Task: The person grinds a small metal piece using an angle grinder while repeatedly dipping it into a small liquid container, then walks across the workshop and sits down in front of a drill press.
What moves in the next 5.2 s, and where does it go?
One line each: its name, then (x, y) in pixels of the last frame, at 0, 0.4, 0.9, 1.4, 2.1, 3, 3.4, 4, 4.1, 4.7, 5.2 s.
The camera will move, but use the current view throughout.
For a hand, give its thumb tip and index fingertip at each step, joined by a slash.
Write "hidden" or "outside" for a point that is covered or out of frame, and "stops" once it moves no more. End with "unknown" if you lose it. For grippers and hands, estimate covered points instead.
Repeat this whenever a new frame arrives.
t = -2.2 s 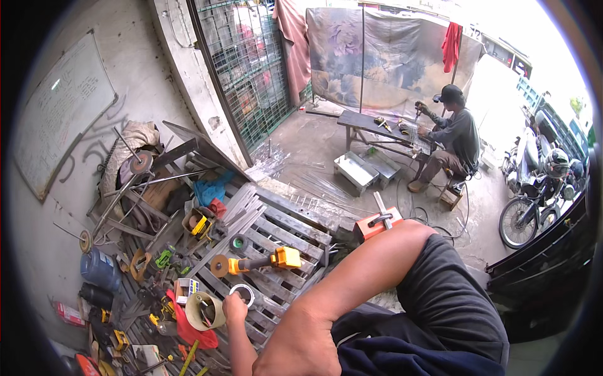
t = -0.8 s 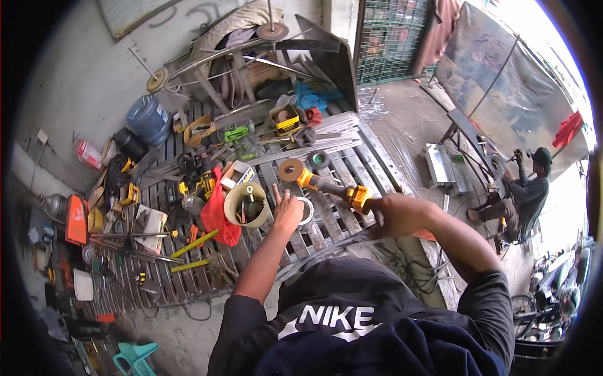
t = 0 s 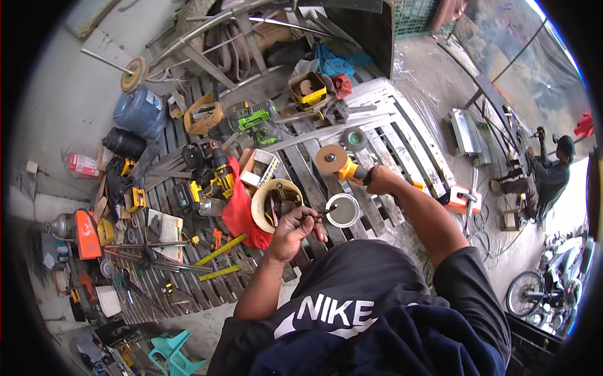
yellow cordless angle grinder: (360, 173) (445, 195) (478, 240) (493, 250) (475, 255) (468, 256) (466, 253) (458, 265) (453, 268) (447, 274) (446, 272)
small metal drill bit: (324, 211) (331, 205) (341, 196) (351, 187) (384, 198) (392, 198) (401, 194) (405, 207) (407, 207) (410, 215) (410, 217)
left hand: (311, 219)/(318, 221) (333, 204)/(328, 207) (330, 201)/(325, 203) (348, 190)/(355, 187) (387, 207)/(393, 197) (391, 205)/(400, 203) (396, 204)/(407, 196) (406, 212)/(409, 200) (406, 214)/(410, 203) (408, 219)/(410, 209) (406, 215)/(415, 210)
right hand: (371, 189)/(374, 184) (441, 216)/(443, 198) (461, 252)/(465, 234) (497, 253)/(479, 246) (484, 273)/(463, 252) (470, 280)/(456, 252) (449, 283)/(462, 251) (439, 289)/(472, 250) (434, 292)/(467, 254) (428, 300)/(460, 260) (427, 299)/(459, 260)

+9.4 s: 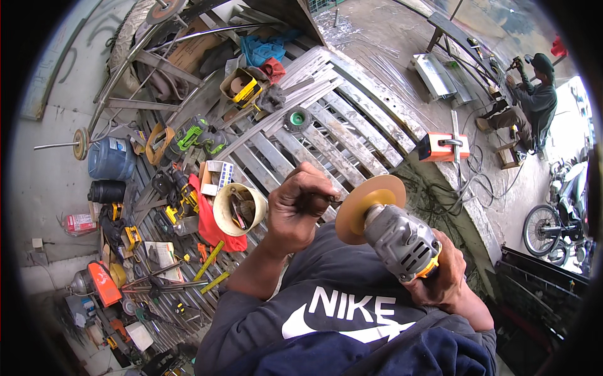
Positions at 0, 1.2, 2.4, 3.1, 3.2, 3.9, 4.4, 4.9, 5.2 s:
yellow cordless angle grinder: (406, 248) (404, 250) (408, 236) (404, 236) (405, 235) (411, 232) (412, 235) (410, 239) (407, 243)
small metal drill bit: (334, 198) (334, 203) hidden hidden hidden (270, 174) (307, 182) (317, 184) (318, 186)
left hand: (329, 196)/(331, 193) (333, 199)/(335, 198) (287, 190)/(287, 183) (292, 190)/(290, 186) (292, 190)/(290, 186) (266, 180)/(270, 167) (300, 187)/(318, 182) (314, 192)/(321, 176) (318, 194)/(319, 178)
right hand: (397, 280)/(425, 229) (397, 281)/(424, 229) (400, 267)/(425, 222) (398, 268)/(423, 223) (398, 268)/(424, 223) (400, 266)/(425, 223) (401, 268)/(426, 224) (400, 270)/(427, 226) (395, 276)/(424, 228)

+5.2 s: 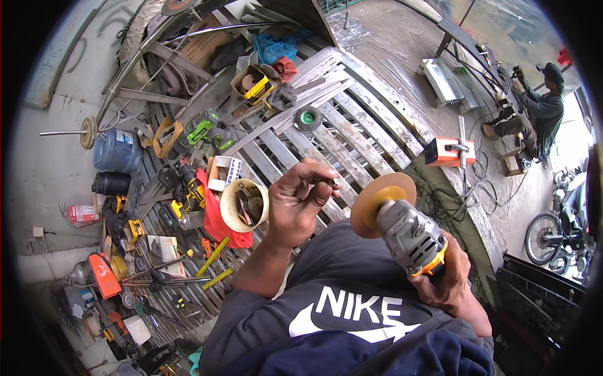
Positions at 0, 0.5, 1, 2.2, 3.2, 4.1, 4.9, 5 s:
small metal drill bit: (333, 182) (340, 194) (345, 196) (347, 198) (345, 197) (347, 198) (345, 194) (343, 190)
left hand: (333, 190)/(333, 175) (341, 198)/(339, 189) (343, 199)/(346, 190) (344, 199)/(348, 193) (343, 197)/(347, 192) (345, 198)/(349, 193) (343, 198)/(344, 190) (341, 194)/(342, 186)

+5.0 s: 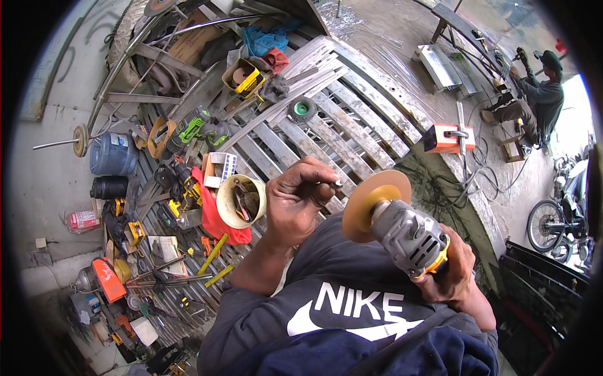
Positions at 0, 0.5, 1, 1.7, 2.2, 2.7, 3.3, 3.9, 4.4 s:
yellow cordless angle grinder: (414, 243) (406, 242) (406, 242) (407, 242) (419, 238) (402, 243) (400, 245) (401, 246) (406, 243)

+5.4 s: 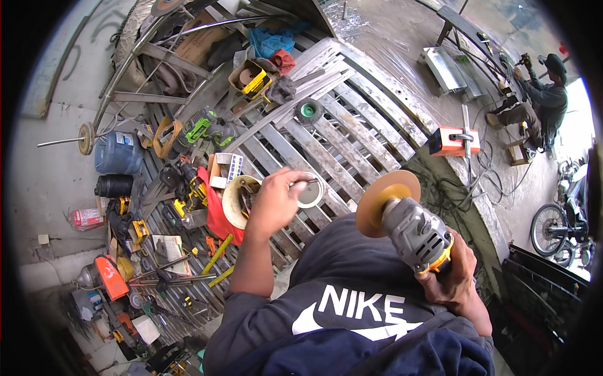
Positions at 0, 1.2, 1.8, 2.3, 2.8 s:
small metal drill bit: (309, 181) (296, 185) (317, 190) (325, 182) (332, 177)
left hand: (301, 186)/(306, 180) (294, 191)/(303, 178) (307, 189)/(325, 187) (319, 185)/(326, 179) (324, 188)/(329, 176)

